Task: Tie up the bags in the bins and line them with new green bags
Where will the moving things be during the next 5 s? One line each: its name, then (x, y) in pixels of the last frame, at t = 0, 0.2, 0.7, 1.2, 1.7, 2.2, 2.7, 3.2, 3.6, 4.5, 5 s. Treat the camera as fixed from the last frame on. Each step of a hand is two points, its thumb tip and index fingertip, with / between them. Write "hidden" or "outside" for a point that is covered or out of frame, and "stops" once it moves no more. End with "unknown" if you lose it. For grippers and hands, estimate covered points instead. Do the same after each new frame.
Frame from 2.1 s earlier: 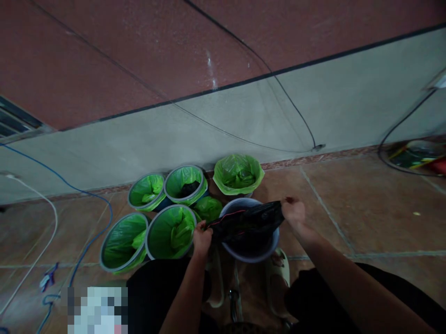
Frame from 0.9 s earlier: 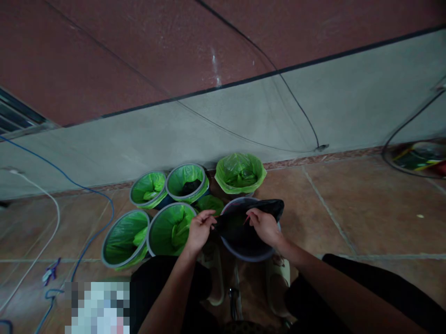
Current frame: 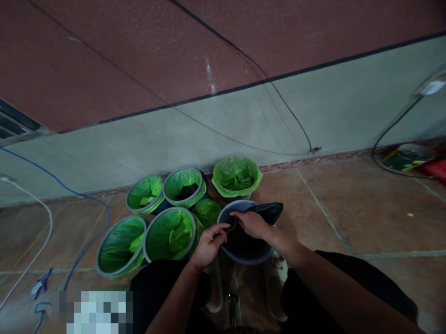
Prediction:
black trash bag with red drawstring: (247, 237) (247, 236) (245, 238) (244, 234) (238, 233) (239, 228) (241, 231) (239, 228) (238, 228) (237, 227) (239, 231)
left hand: (226, 236)/(231, 228) (226, 236)/(232, 229) (232, 234)/(227, 210) (240, 238)/(237, 212) (245, 211)/(247, 214) (235, 202)/(239, 208) (247, 218)/(255, 222) (241, 202)/(242, 212) (239, 201)/(241, 208) (234, 203)/(240, 206) (237, 199)/(244, 199)
right hand: (241, 222)/(231, 219) (241, 225)/(237, 228) (239, 213)/(239, 218) (238, 207)/(239, 213) (243, 196)/(246, 204) (252, 182)/(253, 190) (254, 173)/(256, 177) (243, 195)/(246, 190) (239, 209)/(242, 214) (234, 205)/(234, 208) (237, 204)/(239, 203)

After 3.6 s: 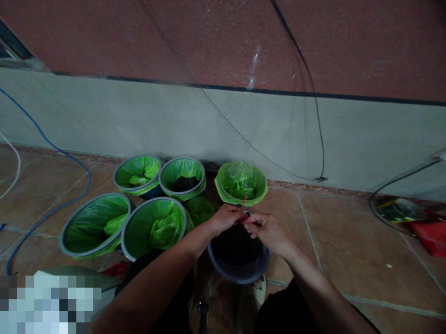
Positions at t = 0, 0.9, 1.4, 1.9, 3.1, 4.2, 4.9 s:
black trash bag with red drawstring: (238, 244) (238, 243) (220, 257) (221, 262) (246, 252) (242, 255) (238, 249)
left hand: (247, 215)/(247, 222) (241, 216)/(248, 221) (246, 212)/(253, 214) (234, 222)/(237, 216) (249, 230)/(247, 233) (238, 219)/(245, 220) (227, 229)/(229, 230)
right hand: (244, 223)/(245, 229) (241, 218)/(239, 221) (245, 218)/(244, 216) (247, 226)/(249, 229) (242, 218)/(243, 225) (242, 223)/(236, 225) (250, 230)/(250, 234)

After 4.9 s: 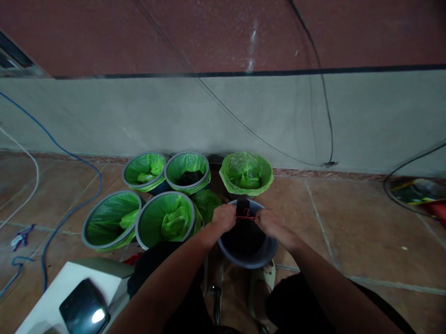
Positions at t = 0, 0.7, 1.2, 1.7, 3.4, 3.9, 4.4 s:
black trash bag with red drawstring: (245, 234) (237, 232) (205, 167) (230, 156) hidden (207, 168) (207, 168)
rimless bin with green liner: (246, 173) (246, 173) (248, 172) (270, 177) (242, 169) stops
loose green trash bag: (206, 204) (206, 204) (206, 204) (206, 204) (206, 204) (205, 196) (203, 185)
left hand: (235, 218)/(236, 219) (247, 216)/(249, 213) (189, 151)/(189, 148) (216, 148)/(217, 148) (190, 184)/(189, 186) (188, 185)/(189, 187) (207, 196)/(203, 183)
right hand: (257, 217)/(257, 221) (245, 205)/(241, 202) (258, 178)/(258, 185) (280, 194)/(281, 193) unknown

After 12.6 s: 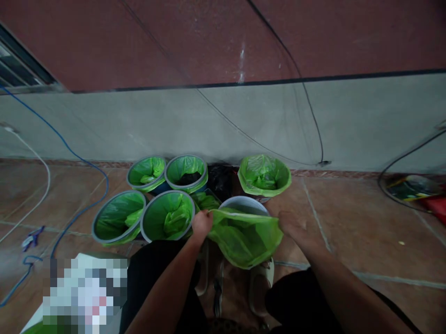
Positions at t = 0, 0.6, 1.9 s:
left hand: (211, 212)/(210, 216) (219, 209)/(219, 215) (227, 208)/(229, 208)
right hand: (276, 219)/(273, 219) (250, 224)/(249, 224) (261, 206)/(260, 209)

